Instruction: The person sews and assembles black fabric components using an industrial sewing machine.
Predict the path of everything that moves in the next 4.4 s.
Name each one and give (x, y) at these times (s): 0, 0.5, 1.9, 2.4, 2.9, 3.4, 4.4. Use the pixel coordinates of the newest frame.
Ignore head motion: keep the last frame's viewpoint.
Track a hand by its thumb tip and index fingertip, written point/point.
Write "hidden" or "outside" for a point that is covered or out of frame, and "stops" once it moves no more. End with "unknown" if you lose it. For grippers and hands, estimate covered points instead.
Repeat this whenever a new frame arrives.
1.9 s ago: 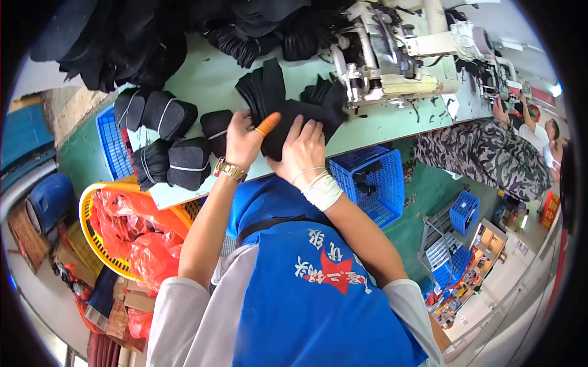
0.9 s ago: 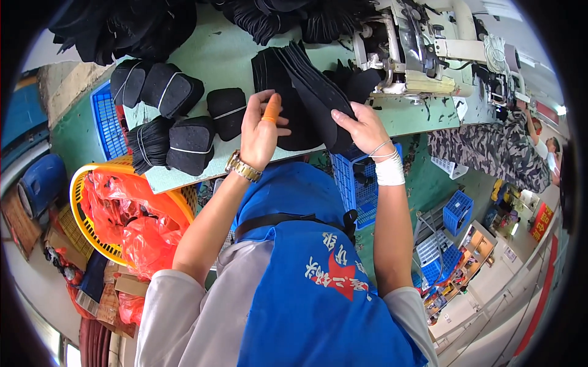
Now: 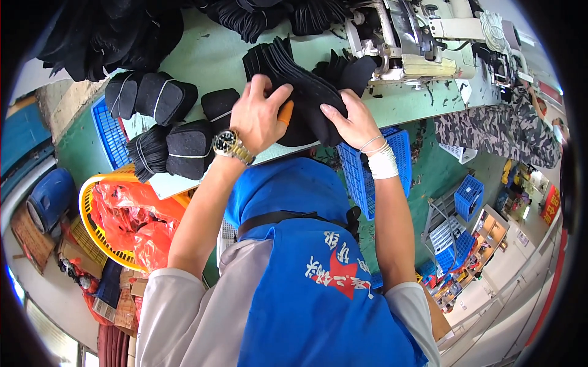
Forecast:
stack of black U-shaped fabric pieces: (317, 99) (313, 102) (469, 187) (447, 178) (434, 152) (417, 119) (422, 117)
left hand: (287, 105)/(288, 89) (284, 117)/(280, 113) (467, 171)/(458, 105) (465, 168)/(469, 152) (431, 99)/(427, 101) (390, 61)/(387, 70) (403, 57)/(400, 65)
right hand: (325, 106)/(336, 101) (298, 140)/(320, 108) (476, 208)/(505, 182) (441, 191)/(436, 162) (438, 135)/(421, 130) (424, 92)/(407, 86) (427, 95)/(415, 83)

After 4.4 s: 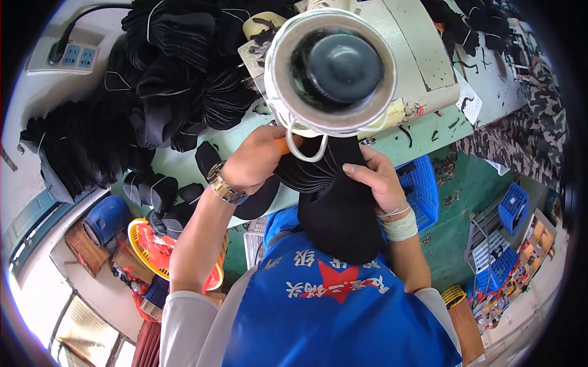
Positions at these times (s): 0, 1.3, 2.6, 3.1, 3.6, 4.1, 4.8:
stack of black U-shaped fabric pieces: (335, 200) (337, 199) (337, 199) (345, 199) (349, 197) (347, 195) (357, 187)
left hand: (301, 136)/(313, 136) (312, 139)/(316, 140) (312, 142)/(312, 141) (305, 143)/(316, 146) (311, 141)/(320, 147) (307, 138)/(315, 138) (326, 202)/(331, 155)
right hand: (348, 168)/(338, 152) (362, 164)/(354, 142) (370, 172)/(351, 158) (377, 165)/(355, 157) (387, 165)/(362, 158) (384, 167)/(359, 157) (355, 205)/(356, 178)

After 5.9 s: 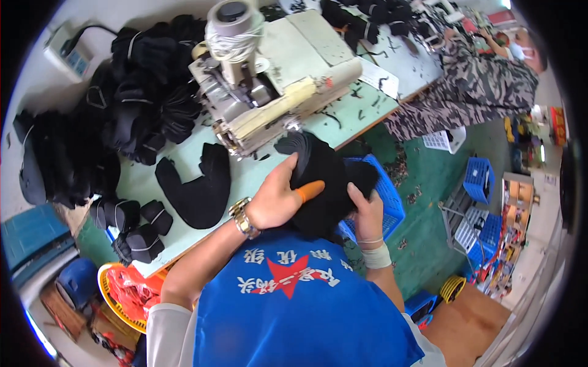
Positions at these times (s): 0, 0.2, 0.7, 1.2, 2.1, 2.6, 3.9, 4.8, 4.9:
stack of black U-shaped fabric pieces: (326, 183) (321, 189) (283, 175) (270, 166) (278, 166) (279, 162) (284, 172) stops
left hand: (321, 185)/(317, 168) (330, 211)/(326, 183) (259, 137)/(266, 125) (237, 128)/(240, 116) (244, 120)/(243, 134) (246, 113)/(242, 121) (239, 118)/(244, 129) (237, 122)/(244, 131) (236, 122)/(246, 129)
right hand: (351, 187)/(358, 180) (363, 179)/(344, 163) (280, 146)/(299, 171) (255, 137)/(262, 155) (274, 135)/(267, 136) (279, 132)/(272, 134) (293, 137)/(281, 140) (289, 138)/(275, 139) (288, 139)/(275, 141)

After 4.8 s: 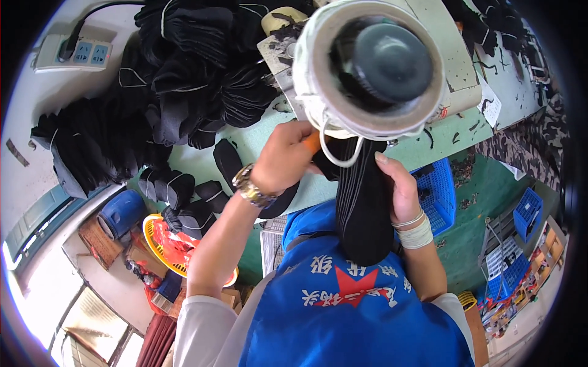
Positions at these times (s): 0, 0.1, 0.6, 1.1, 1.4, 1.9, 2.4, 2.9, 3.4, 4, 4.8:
stack of black U-shaped fabric pieces: (363, 200) (363, 199) (362, 200) (402, 196) (430, 231) (258, 208) (266, 210) stops
stack of black U-shaped fabric pieces: (276, 204) (276, 204) (276, 204) (273, 190) (277, 202) (223, 267) (153, 335) (165, 308) outside (401, 362) (376, 274)
left hand: (322, 134)/(328, 141) (321, 136)/(330, 143) (323, 137)/(333, 143) (278, 197)/(264, 168) (288, 212)/(270, 189) (199, 267)/(198, 251) (167, 290)/(150, 233) (175, 208)/(184, 167) (210, 227)/(244, 162) (366, 336)/(346, 235) (337, 211)/(349, 186)
right hand: (379, 163)/(363, 157) (376, 161)/(361, 156) (375, 161)/(361, 154) (445, 182)/(428, 168) (484, 245)/(460, 204) (241, 200)/(235, 184) (215, 321)/(184, 255) (204, 288)/(196, 206) (285, 294)/(378, 310) (422, 272)/(429, 255) (373, 226)/(367, 214)

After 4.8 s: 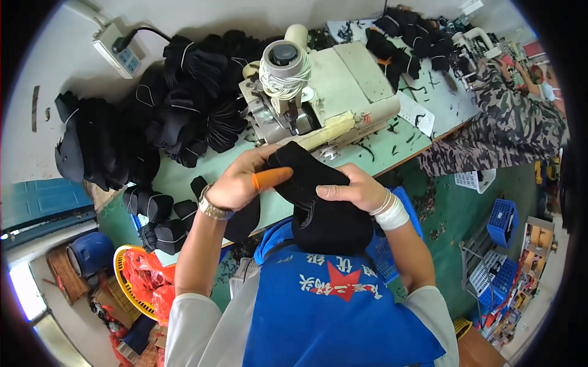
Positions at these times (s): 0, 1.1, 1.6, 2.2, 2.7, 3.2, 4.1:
stack of black U-shaped fabric pieces: (323, 206) (311, 192) (308, 190) (313, 194) (312, 189) (311, 185) (312, 194)
left hand: (288, 175)/(296, 162) (278, 152)/(287, 139) (282, 150)/(285, 139) (289, 147)/(293, 149) (276, 152)/(282, 146) (293, 148)/(294, 138) (290, 147)/(293, 149)
right hand: (319, 190)/(315, 193) (315, 168)/(309, 157) (312, 171)/(309, 156) (322, 167)/(316, 157) (323, 166)/(313, 161) (323, 167)/(308, 162) (330, 170)/(317, 159)

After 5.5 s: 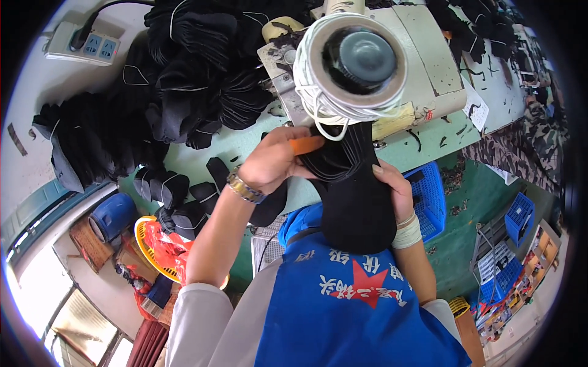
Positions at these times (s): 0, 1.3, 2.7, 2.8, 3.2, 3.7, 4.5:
stack of black U-shaped fabric pieces: (354, 191) (358, 191) (361, 189) (360, 189) (359, 185) (331, 196) (406, 221)
left hand: (321, 139)/(331, 140) (324, 139)/(331, 137) (316, 138)/(326, 137) (316, 138)/(326, 135) (321, 132)/(326, 141) (348, 192)/(358, 167) (396, 222)/(396, 203)
right hand: (377, 167)/(357, 160) (383, 163)/(364, 162) (385, 157)/(368, 160) (383, 158)/(367, 160) (385, 158)/(368, 159) (353, 228)/(346, 210) (435, 223)/(426, 208)

